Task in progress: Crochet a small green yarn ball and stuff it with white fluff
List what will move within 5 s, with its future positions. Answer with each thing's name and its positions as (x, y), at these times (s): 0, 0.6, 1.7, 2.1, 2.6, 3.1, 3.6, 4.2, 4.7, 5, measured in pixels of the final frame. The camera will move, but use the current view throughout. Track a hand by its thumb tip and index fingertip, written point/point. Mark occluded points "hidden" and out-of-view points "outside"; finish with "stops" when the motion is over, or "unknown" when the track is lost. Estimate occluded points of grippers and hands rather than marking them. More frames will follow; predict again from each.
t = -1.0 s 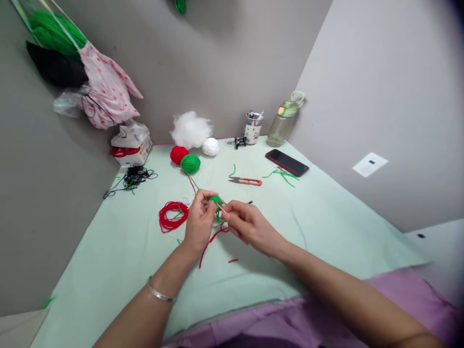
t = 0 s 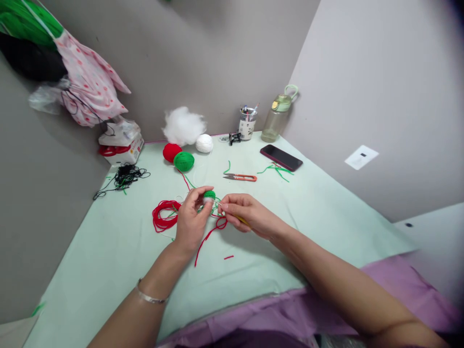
small green crocheted ball with white stuffing: (209, 197) (212, 199) (217, 203) (221, 199) (212, 199) (212, 199) (215, 201) stops
yellow-handled crochet hook: (242, 219) (233, 216) (232, 200) (237, 198) (239, 202) (247, 221) (244, 220) (249, 223) (236, 201) (234, 201)
left hand: (213, 200)/(212, 190) (214, 198)/(210, 197) (221, 208)/(220, 199) (222, 199)/(222, 194) (214, 198)/(215, 195) (214, 199)/(213, 195) (216, 200)/(216, 200) (215, 200)/(216, 197) (216, 200)/(217, 199) (221, 201)/(222, 200)
right hand: (220, 205)/(222, 213) (219, 210)/(224, 218) (217, 204)/(223, 198) (222, 200)/(226, 195) (228, 195)/(225, 205) (223, 208)/(224, 220) (223, 206)/(225, 218) (222, 212)/(226, 227) (219, 204)/(223, 199) (221, 207)/(224, 200)

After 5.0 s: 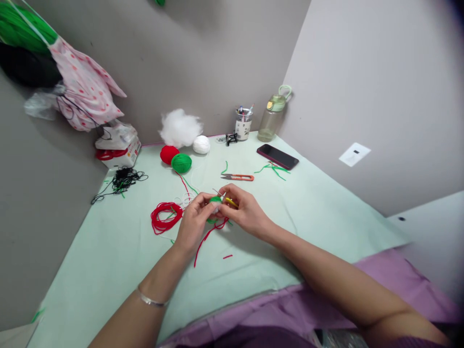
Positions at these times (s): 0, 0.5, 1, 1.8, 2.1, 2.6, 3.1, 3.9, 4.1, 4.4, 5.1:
small green crocheted ball with white stuffing: (215, 201) (215, 200) (211, 202) (211, 203) (212, 203) (207, 199) (197, 188) (207, 194) (209, 193) (206, 195) (205, 194)
yellow-handled crochet hook: (231, 201) (231, 201) (240, 224) (243, 216) (235, 217) (245, 226) (260, 232) stops
left hand: (218, 201)/(219, 200) (219, 200)/(218, 199) (212, 205)/(216, 198) (213, 204)/(215, 196) (214, 202)/(217, 202) (208, 201)/(210, 196) (199, 188)/(200, 184) (211, 194)/(205, 192) (214, 195)/(206, 194) (211, 194)/(207, 190) (207, 192)/(201, 191)
right hand: (218, 207)/(221, 200) (218, 203)/(225, 201) (220, 212)/(218, 224) (221, 206)/(223, 216) (219, 209)/(224, 222) (214, 222)/(217, 236) (250, 224)/(244, 222) (206, 192)/(216, 207) (207, 192)/(224, 204) (208, 200)/(219, 209) (212, 192)/(217, 190)

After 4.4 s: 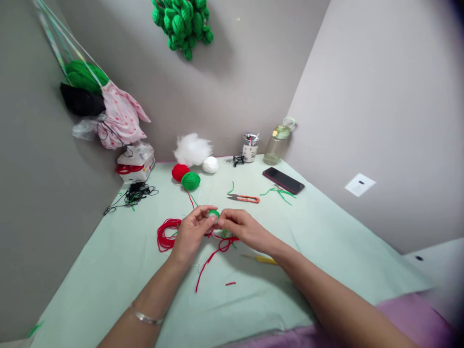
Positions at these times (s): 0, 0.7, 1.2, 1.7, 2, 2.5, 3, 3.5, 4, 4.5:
left hand: (219, 215)/(214, 210) (214, 212)/(209, 211) (218, 212)/(215, 213) (221, 217)/(211, 217) (221, 216)/(214, 217) (217, 218)/(209, 223) (222, 215)/(213, 219) (224, 218)/(215, 220) (221, 220)/(210, 220) (223, 218)/(218, 218)
right hand: (216, 221)/(225, 231) (220, 213)/(224, 212) (219, 216)/(232, 226) (217, 218)/(230, 228) (220, 219)/(231, 227) (218, 228)/(222, 234) (221, 222)/(229, 228) (221, 223)/(232, 228) (222, 232)/(228, 236) (222, 222)/(231, 228)

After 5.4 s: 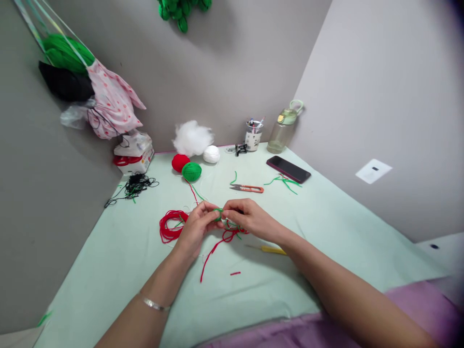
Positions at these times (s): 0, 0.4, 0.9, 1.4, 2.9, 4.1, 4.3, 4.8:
small green crocheted ball with white stuffing: (219, 214) (222, 215) (221, 215) (207, 212) (219, 214) (178, 194) (174, 194) (178, 196)
yellow-handled crochet hook: (273, 250) (273, 250) (273, 250) (273, 250) (266, 197) (266, 224) (270, 245) (260, 230)
loose tangled red yarn strand: (228, 235) (228, 235) (228, 235) (228, 235) (228, 235) (231, 238) (236, 246) (242, 248)
left hand: (224, 212)/(217, 212) (227, 213)/(220, 214) (227, 213)/(219, 212) (214, 211)/(207, 209) (224, 210)/(215, 210) (179, 191)/(171, 193) (175, 192)/(168, 193) (179, 193)/(174, 192)
right hand: (223, 214)/(225, 225) (224, 218)/(233, 221) (225, 216)/(229, 223) (234, 211)/(237, 215) (251, 196)/(246, 200) (243, 244)/(240, 251) (256, 278)/(253, 287) (241, 237)/(226, 241)

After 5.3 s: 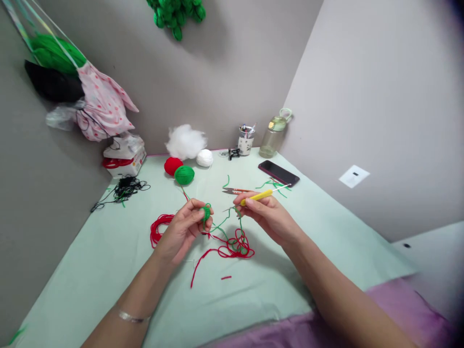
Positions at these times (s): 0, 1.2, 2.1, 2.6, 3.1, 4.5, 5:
small green crocheted ball with white stuffing: (206, 214) (219, 220) (226, 229) (222, 232) (238, 214) (229, 218) (229, 218)
yellow-handled crochet hook: (257, 196) (252, 200) (247, 217) (243, 231) (264, 208) (261, 218) (268, 224)
left hand: (208, 210)/(203, 209) (220, 217)/(215, 217) (223, 221)/(224, 220) (224, 220)/(224, 219) (196, 200)/(191, 222) (230, 224)/(225, 193) (232, 223)/(210, 182)
right hand: (244, 198)/(236, 205) (241, 202)/(232, 203) (228, 224)/(219, 224) (226, 232)/(215, 229) (237, 208)/(239, 207) (232, 213)/(234, 212) (243, 214)/(236, 210)

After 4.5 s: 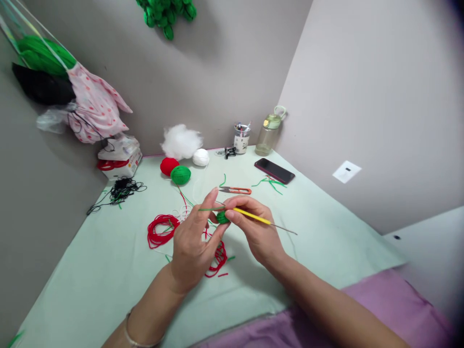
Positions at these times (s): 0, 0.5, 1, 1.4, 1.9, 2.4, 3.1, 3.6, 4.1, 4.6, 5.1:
yellow-handled crochet hook: (252, 216) (258, 221) (267, 214) (264, 205) (262, 199) (260, 202) (266, 192) (272, 238) (275, 221) (277, 222) (274, 199)
left hand: (225, 223)/(218, 192) (226, 221)/(204, 182) (229, 220)/(204, 180) (231, 224)/(212, 185) (230, 227)/(214, 186) (229, 227)/(214, 186) (229, 225)/(220, 189) (230, 219)/(215, 188) (231, 221)/(218, 188) (233, 223)/(229, 196) (224, 226)/(220, 190)
right hand: (225, 212)/(228, 210) (236, 212)/(229, 208) (240, 210)/(231, 209) (244, 208)/(237, 204) (249, 204)/(240, 209) (244, 206)/(236, 210) (253, 198)/(245, 205) (243, 223)/(229, 219) (244, 216)/(233, 214) (246, 217)/(235, 216) (256, 203)/(248, 206)

